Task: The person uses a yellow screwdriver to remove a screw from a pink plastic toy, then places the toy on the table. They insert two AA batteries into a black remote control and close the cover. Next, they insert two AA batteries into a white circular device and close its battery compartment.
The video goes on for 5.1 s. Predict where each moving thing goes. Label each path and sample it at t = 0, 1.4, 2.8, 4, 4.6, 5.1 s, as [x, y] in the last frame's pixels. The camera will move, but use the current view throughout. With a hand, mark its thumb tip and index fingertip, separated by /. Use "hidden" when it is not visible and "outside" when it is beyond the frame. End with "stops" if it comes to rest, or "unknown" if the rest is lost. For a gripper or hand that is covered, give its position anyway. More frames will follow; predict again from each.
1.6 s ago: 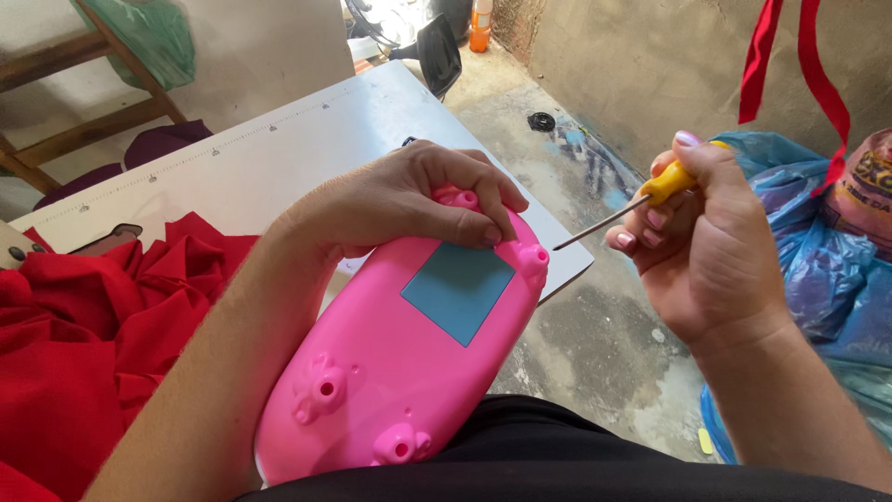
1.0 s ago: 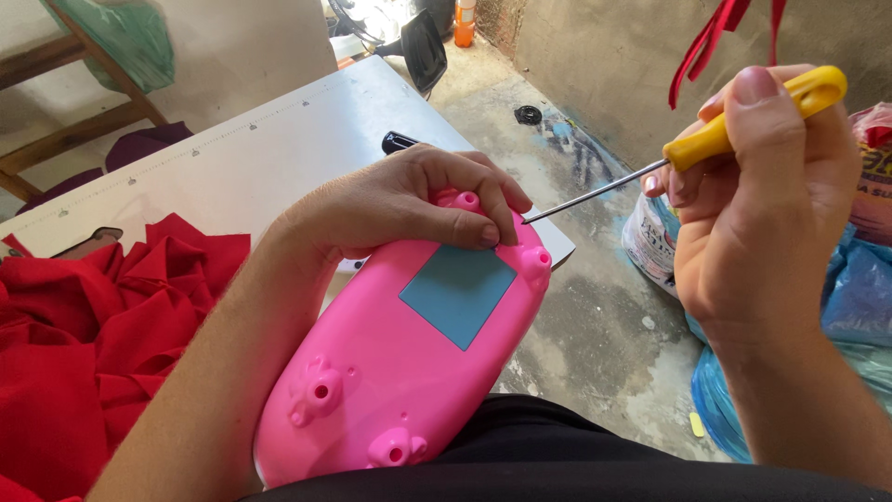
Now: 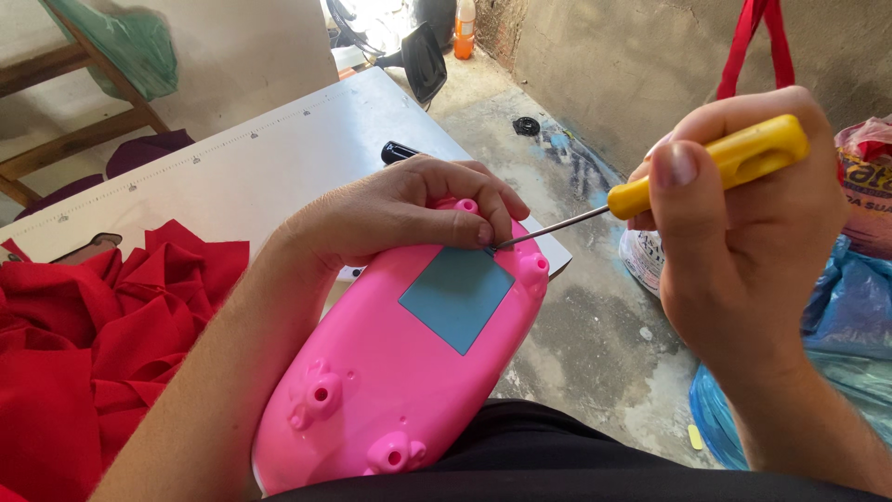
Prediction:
pink toy bathtub: [397, 349] [714, 303] [615, 35] outside outside outside
yellow screwdriver: [644, 195] outside outside outside outside outside
left hand: [489, 239]/[500, 247] [767, 213]/[760, 215] outside outside outside outside
right hand: [672, 156]/[682, 157] outside outside outside outside outside

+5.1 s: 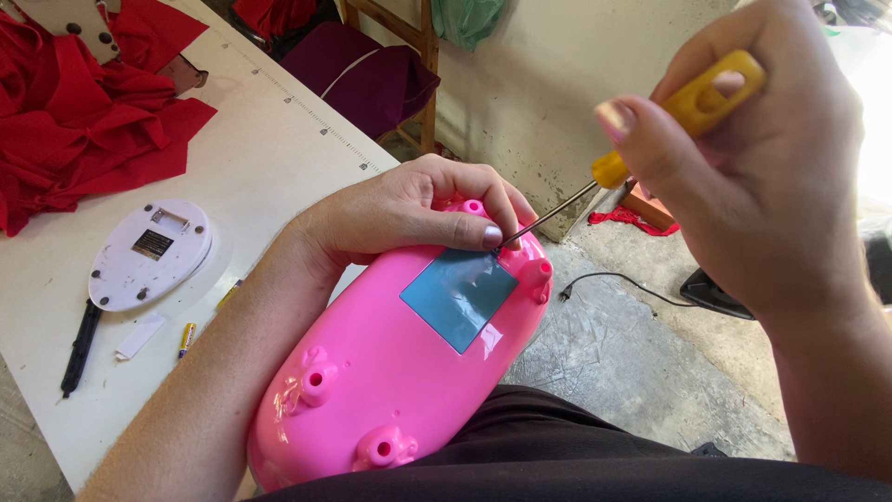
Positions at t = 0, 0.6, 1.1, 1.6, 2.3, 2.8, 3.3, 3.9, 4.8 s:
pink toy bathtub: [397, 349] [400, 354] [402, 358] [399, 359] [398, 362] [398, 365] [396, 367] stops
yellow screwdriver: [624, 158] [591, 135] [598, 138] [588, 142] [569, 139] [568, 147] [583, 168] [578, 165] [571, 177]
left hand: [495, 242]/[510, 239] [510, 248]/[514, 244] [515, 222]/[525, 245] [517, 229]/[528, 248] [511, 233]/[527, 251] [513, 242]/[530, 257] [517, 246]/[531, 264] [511, 252]/[531, 269] [511, 257]/[524, 276]
right hand: [620, 111]/[680, 88] [632, 60]/[600, 66] [647, 46]/[630, 38] [640, 47]/[615, 56] [638, 47]/[603, 50] [595, 62]/[612, 45] [633, 42]/[611, 82] [621, 75]/[627, 55] [641, 111]/[594, 64]

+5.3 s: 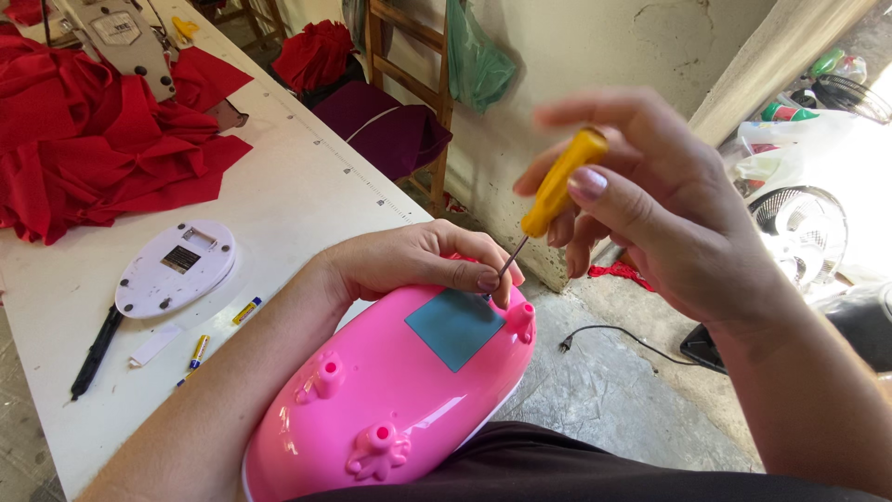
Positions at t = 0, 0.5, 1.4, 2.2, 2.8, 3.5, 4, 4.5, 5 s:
pink toy bathtub: [386, 383] [401, 399] [439, 426] [370, 214] [291, 149] stops
yellow screwdriver: [545, 209] [569, 222] [608, 201] [413, 170] [280, 170] [272, 231] [265, 253] [342, 287] [331, 307]
yellow and blue battery: [183, 381] [183, 381] [183, 381] [183, 381] [183, 381] [182, 310] [182, 249] [278, 267] [269, 293]
yellow and blue battery: [198, 351] [198, 351] [198, 351] [198, 351] [198, 351] [198, 351] [198, 351] [198, 351] [240, 316]
left hand: [496, 282]/[506, 298] [519, 292]/[534, 310] [535, 289]/[546, 274] [256, 170]/[261, 135] [89, 252]/[103, 247] [213, 344]/[224, 327] [189, 242]/[203, 234] [206, 283]/[207, 278] [249, 328]/[236, 331]
right hand: [577, 179]/[564, 135] [614, 187]/[588, 141] [648, 140]/[651, 140] [373, 174]/[378, 169] [280, 190]/[270, 167] [253, 240]/[265, 233] [211, 255]/[227, 247] [298, 273]/[292, 260] [289, 294]/[290, 298]

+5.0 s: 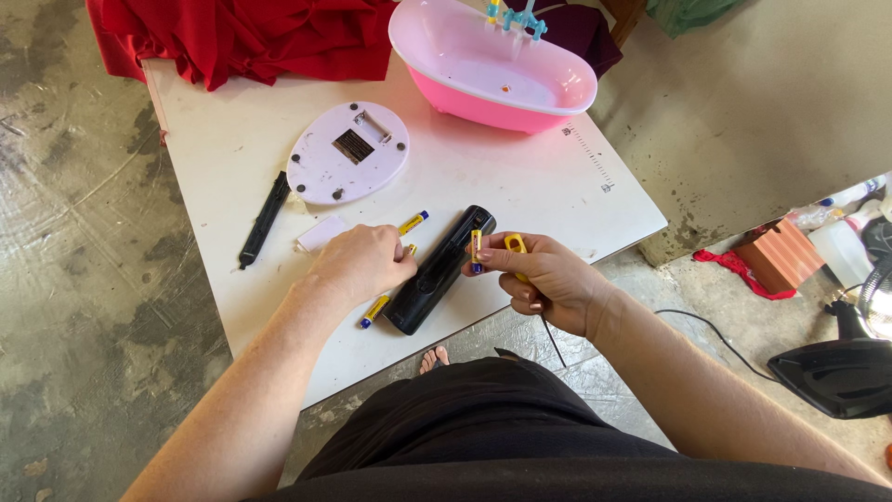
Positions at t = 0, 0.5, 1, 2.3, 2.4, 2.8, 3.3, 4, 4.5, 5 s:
yellow screwdriver: [527, 279] [510, 272] [506, 270] [545, 283] [548, 282] [549, 270] [547, 245] [656, 293] [803, 364] [866, 386]
black remote control: [439, 271] [439, 271] [439, 271] [445, 263] [446, 256] [438, 195] [439, 149] [588, 193] [729, 258] [764, 256]
yellow and blue battery: [477, 251] [456, 242] [447, 247] [506, 245] [511, 241] [514, 220] [508, 183] [638, 232] [815, 311] [849, 331]
yellow and blue battery: [408, 252] [445, 239] [437, 247] hidden hidden [398, 268] stops
left hand: [410, 264]/[392, 263] [439, 236]/[441, 255] [433, 245]/[433, 263] [460, 277]/[427, 238] [459, 263]/[429, 233] [455, 169]/[455, 175] [381, 58]/[481, 145] [557, 66]/[627, 160] [775, 154]/[735, 269] [852, 308]/[785, 218]
right hand: [486, 253]/[479, 254] [467, 241]/[467, 247] [457, 245]/[464, 253] [512, 247]/[499, 236] [517, 244]/[503, 235] [522, 220]/[512, 209] [526, 191]/[500, 174] [647, 239]/[628, 218] [820, 308]/[757, 293] [819, 344]/[801, 302]

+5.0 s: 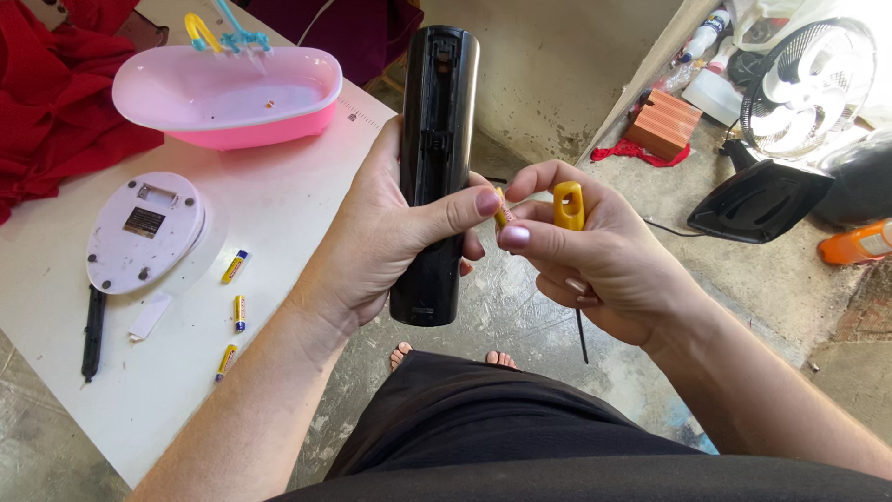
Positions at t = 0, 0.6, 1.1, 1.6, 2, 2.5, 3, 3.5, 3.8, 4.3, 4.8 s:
yellow screwdriver: [571, 244] [578, 245] [573, 250] [582, 245] [584, 238] [527, 208] [522, 251] [526, 250] [490, 245] [316, 266] [264, 232]
black remote control: [433, 176] [405, 158] [401, 152] [417, 189] [424, 198] [445, 219] [448, 217] [426, 215] [350, 221] [49, 272] [23, 263]
yellow and blue battery: [502, 212] [484, 188] [484, 194] [509, 190] [496, 172] [458, 194] [458, 200] [430, 202] [354, 210] [69, 270] [36, 255]
yellow and blue battery: [234, 266] [234, 266] [234, 266] [234, 266] [234, 266] [234, 266] [234, 266] [234, 266] [234, 266] [234, 266] [231, 241]
left hand: [492, 193]/[453, 132] [459, 165]/[423, 123] [461, 166]/[421, 122] [344, 113]/[456, 168] [351, 118]/[472, 193] [394, 140]/[484, 210] [396, 138]/[499, 194] [440, 199]/[454, 168] [365, 209]/[361, 171] [11, 243]/[66, 228] [28, 253]/[53, 215]
right hand: [516, 228]/[511, 195] [523, 208]/[509, 219] [515, 215]/[503, 225] [532, 194]/[511, 185] [528, 191]/[511, 167] [453, 239]/[467, 208] [451, 212]/[463, 196] [494, 169]/[475, 197] [430, 226]/[441, 232] [298, 287]/[289, 267] [253, 242]/[257, 226]

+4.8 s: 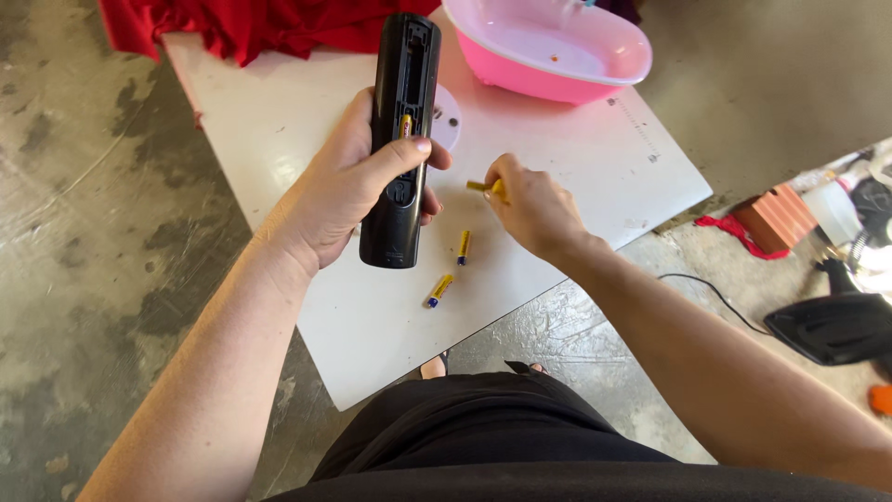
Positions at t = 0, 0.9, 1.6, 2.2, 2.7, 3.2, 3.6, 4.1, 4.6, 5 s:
yellow screwdriver: [500, 190] outside outside outside outside [856, 338] [768, 317] [751, 301] [843, 247] [850, 217]
black remote control: [400, 141] [869, 184] outside outside outside [754, 268] [655, 257] [630, 233] stops
yellow and blue battery: [404, 137] [865, 188] outside outside outside [769, 259] [667, 247] [641, 225] [649, 220] [653, 217]
yellow and blue battery: [481, 187] outside outside outside outside [874, 290] [764, 269] [745, 243] [839, 183] [828, 158]
left hand: [423, 136]/[423, 103] outside outside outside outside [845, 277]/[762, 224] [731, 268]/[666, 214] [699, 246]/[648, 194] [698, 246]/[661, 191] [703, 240]/[667, 193]
right hand: [487, 195]/[493, 180] outside outside outside outside [836, 271]/[794, 280] [735, 257]/[699, 264] [726, 240]/[692, 243] [806, 189]/[789, 168] [791, 167]/[800, 139]

